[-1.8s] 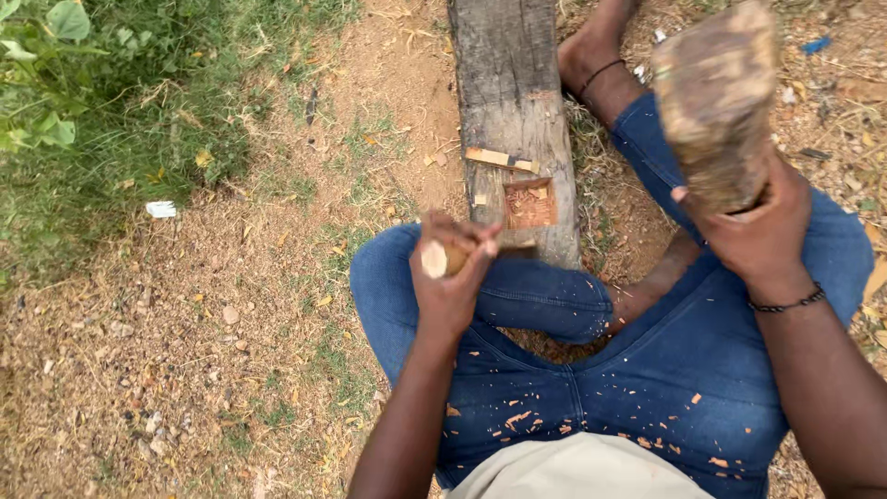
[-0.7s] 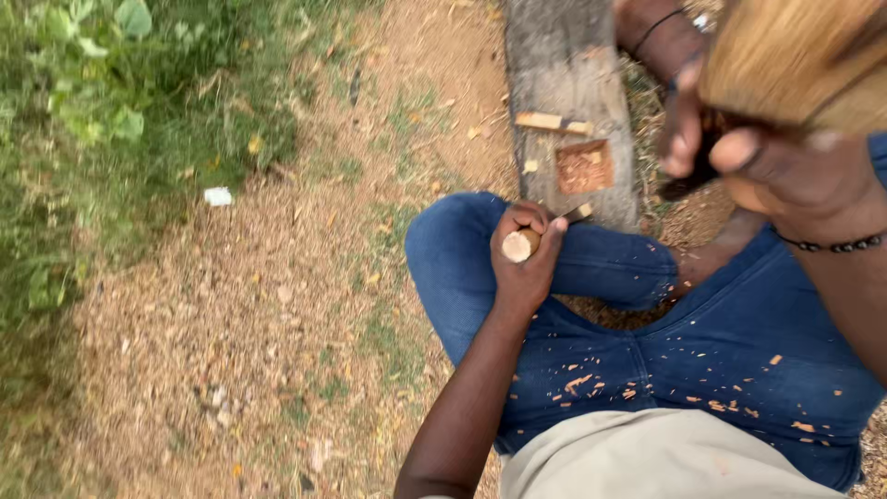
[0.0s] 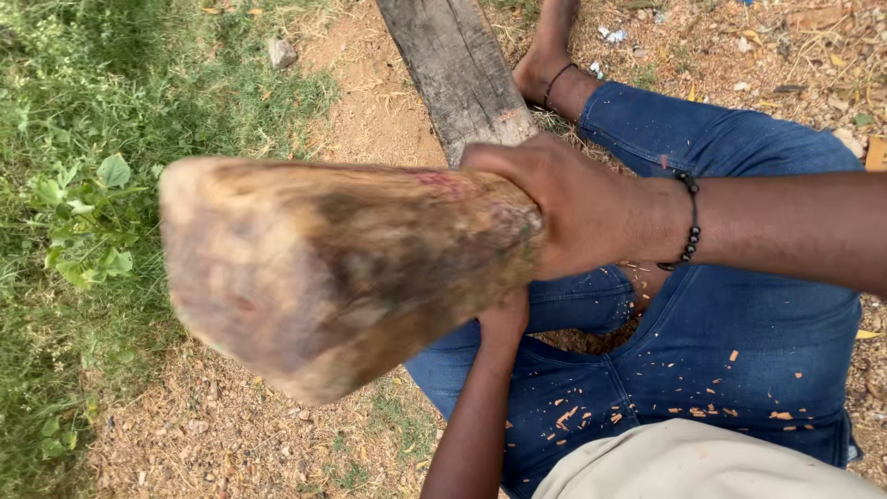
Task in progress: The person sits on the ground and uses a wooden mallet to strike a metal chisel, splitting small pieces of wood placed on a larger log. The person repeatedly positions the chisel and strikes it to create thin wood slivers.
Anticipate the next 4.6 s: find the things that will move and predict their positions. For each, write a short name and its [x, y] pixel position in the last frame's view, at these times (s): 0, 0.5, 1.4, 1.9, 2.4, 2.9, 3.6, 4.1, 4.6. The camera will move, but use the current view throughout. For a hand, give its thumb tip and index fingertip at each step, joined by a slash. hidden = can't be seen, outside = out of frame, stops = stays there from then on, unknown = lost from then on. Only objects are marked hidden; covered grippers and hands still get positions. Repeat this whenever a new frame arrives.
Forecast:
wooden mallet: [402, 256] [418, 227] [500, 242] [538, 197] [534, 219] [524, 227] [532, 217] [504, 232] [529, 221]
left hand: [516, 264]/[509, 252] [503, 283]/[502, 265] [514, 269]/[511, 251] [498, 248]/[485, 263] [528, 230]/[520, 233] [516, 245]/[507, 239] [522, 247]/[509, 235] [523, 244]/[508, 228] [523, 243]/[506, 223]
right hand: [497, 266]/[474, 196] [517, 223]/[514, 142] [545, 238]/[527, 186] [560, 235]/[553, 177] [559, 184]/[563, 158] [556, 206]/[555, 175] [587, 200]/[568, 162] [554, 221]/[542, 175] [567, 196]/[557, 174]

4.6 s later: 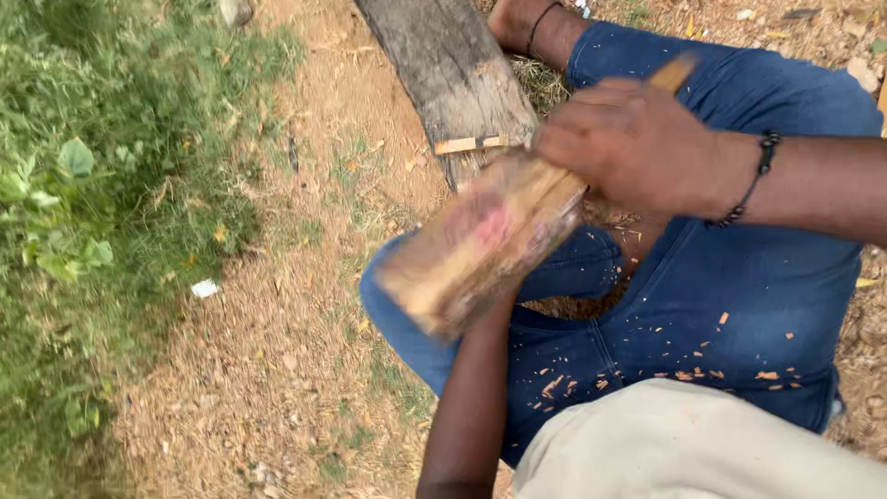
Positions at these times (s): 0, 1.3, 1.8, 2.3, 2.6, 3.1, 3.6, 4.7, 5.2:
wooden mallet: [520, 215] [616, 202] stops
wooden-handled metal chisel: hidden [528, 100] [550, 125] [565, 125] [549, 163] [563, 128] [550, 141] [556, 143] [583, 108]
small wood strip: [513, 234] [513, 234] [535, 232] [518, 188] [572, 113] [570, 75] [566, 82] [564, 104] [534, 119]
small wood strip with black mark: [471, 143] [471, 143] [491, 134] [511, 125] [539, 97] [552, 89] [541, 102] [533, 148] [527, 181]
left hand: [523, 221]/[503, 201] [542, 100]/[524, 71] [522, 165]/[521, 132] [503, 130]/[495, 117] [556, 119]/[525, 106] [553, 102]/[556, 64] [549, 104]/[548, 61] [536, 99]/[532, 89] [490, 105]/[497, 94]
right hand: [561, 182]/[547, 160] [585, 258]/[564, 238] [557, 227]/[532, 228] [551, 168]/[537, 160] [583, 71]/[570, 56] [586, 64]/[575, 56] [576, 85]/[561, 70] [570, 96]/[556, 97] [563, 121]/[550, 108]

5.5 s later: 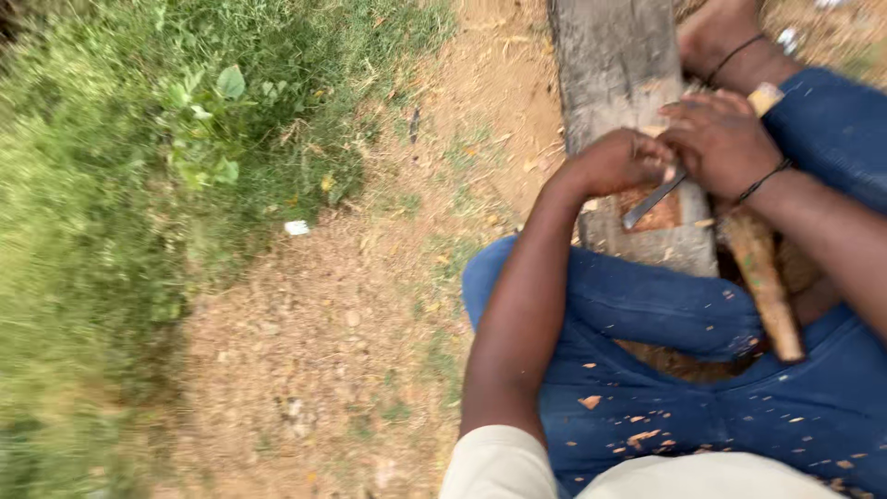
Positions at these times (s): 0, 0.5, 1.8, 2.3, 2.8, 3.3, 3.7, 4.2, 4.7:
wooden mallet: [755, 263] [755, 263] [755, 263] [755, 263] [755, 263] [755, 263] [734, 211] stops
wooden-handled metal chisel: [686, 173] [681, 123] [713, 139] [703, 142] [675, 176] [603, 264] [605, 266] [601, 262] [599, 269]
small wood strip: [693, 102] [640, 109] stops
small wood strip with black mark: [630, 201] [613, 225] hidden hidden hidden [638, 231] stops
left hand: [662, 174]/[663, 171] [635, 215]/[642, 215] [655, 229]/[639, 195] [637, 217]/[637, 213] [685, 217]/[662, 147] [620, 279]/[615, 265] [615, 290]/[613, 276] [621, 269]/[599, 257] [615, 272]/[601, 269]
right hand: [680, 150]/[667, 140] [696, 106]/[710, 66] [731, 114]/[741, 77] [707, 130]/[711, 93] [672, 184]/[679, 139] [722, 207]/[734, 176] [705, 234]/[758, 166] [707, 248]/[763, 166] [712, 241]/[767, 168]

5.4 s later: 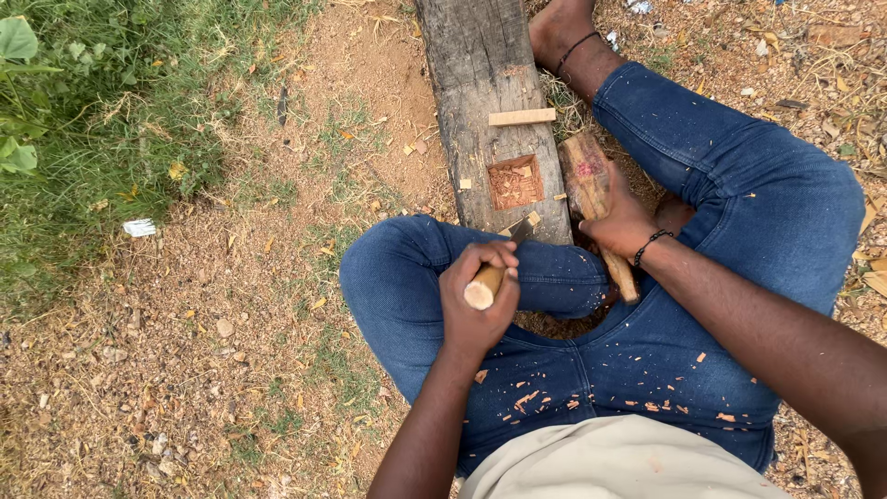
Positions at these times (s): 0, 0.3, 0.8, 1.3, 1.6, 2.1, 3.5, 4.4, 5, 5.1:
wooden mallet: [596, 205] [609, 170] [800, 192] [466, 287] [529, 236] [546, 193] [620, 217] [615, 210] [598, 225] [632, 205]
left hand: [509, 270]/[501, 269] [503, 251]/[496, 248] [518, 231]/[507, 245] [527, 247]/[517, 224] [530, 252]/[512, 227] [522, 253]/[522, 250] [513, 240]/[509, 212] [506, 246]/[510, 234] [530, 224]/[532, 213] [536, 234]/[537, 223]
right hand: [585, 227]/[618, 161] [614, 201]/[638, 126] [620, 183]/[612, 68] [501, 236]/[427, 173] [529, 202]/[462, 215] [561, 221]/[547, 102] [571, 245]/[591, 117] [569, 196]/[522, 196] [574, 206]/[533, 162] [583, 185]/[534, 188]

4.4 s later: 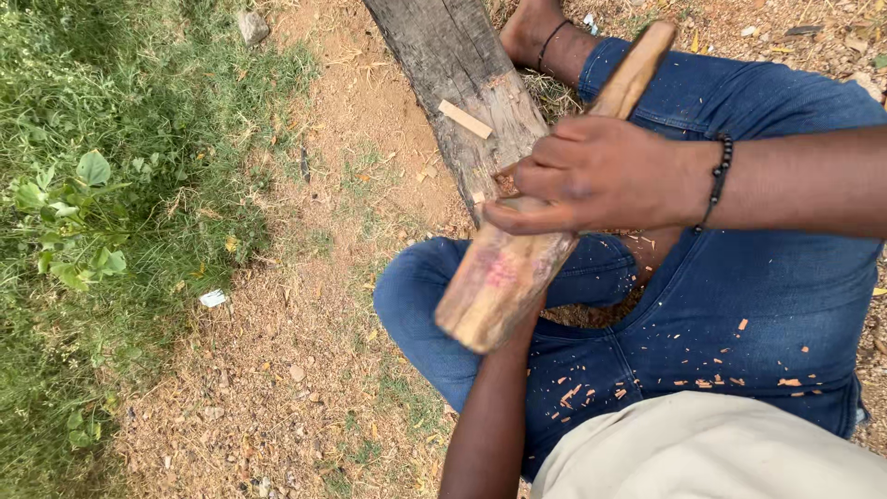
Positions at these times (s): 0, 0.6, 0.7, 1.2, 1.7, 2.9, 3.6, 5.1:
wooden mallet: [541, 215] [506, 243] [550, 210] [551, 207] [490, 265] [538, 202] [638, 106] [645, 127]
wooden-handled metal chisel: hidden hidden hidden hidden hidden [512, 269] [592, 155] [603, 150]
left hand: [522, 250]/[525, 237] [536, 224]/[537, 212] [548, 231]/[548, 220] [535, 245]/[531, 237] [535, 245]/[530, 239] [537, 227]/[526, 223] [535, 152]/[518, 159] [470, 118]/[462, 111]
right hand: [541, 196]/[483, 211] [541, 207]/[471, 182] [550, 182]/[490, 202] [551, 184]/[490, 188] [530, 248]/[486, 146] [579, 195]/[537, 149] [626, 161]/[600, 159] [627, 151]/[613, 155]

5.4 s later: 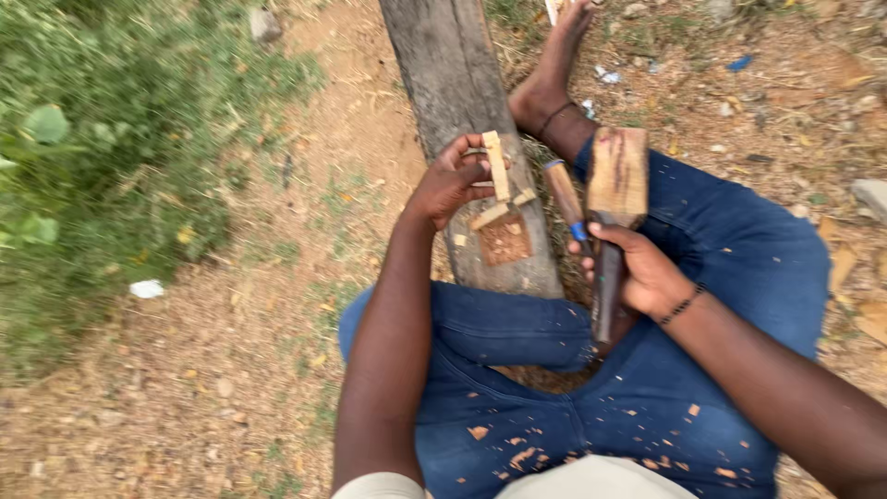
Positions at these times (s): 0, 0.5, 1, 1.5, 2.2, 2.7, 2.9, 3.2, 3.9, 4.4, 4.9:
wooden mallet: [614, 215] [608, 212] [606, 218] [608, 215] [598, 213] [597, 213] [597, 203] [584, 206] [577, 209] [561, 210] [610, 173]
wooden-handled metal chisel: [575, 226] [569, 223] [568, 226] [569, 227] [557, 231] [437, 274] [437, 293] [449, 290] [459, 291] [459, 295] [467, 289]
small wood strip: [496, 166] [504, 174] [505, 247] [501, 263] [492, 275] [492, 275] [492, 275] [492, 275] [492, 275] [492, 275] hidden
left hand: [489, 164]/[490, 146] [490, 163]/[496, 140] [497, 258]/[493, 237] [480, 271]/[501, 227] [530, 266]/[516, 221] [457, 263]/[436, 260] [450, 282]/[435, 282] [470, 279]/[452, 277] [466, 282]/[446, 283] [471, 284]/[454, 289] [485, 274]/[473, 279]
right hand: [594, 229]/[580, 229] [587, 225]/[577, 228] [585, 228]/[575, 228] [586, 229]/[577, 229] [578, 240]/[563, 234] [559, 266]/[556, 231] [566, 254]/[559, 226] [562, 256]/[558, 238] [557, 263]/[554, 242] [550, 279]/[553, 231] [579, 184]/[567, 161]

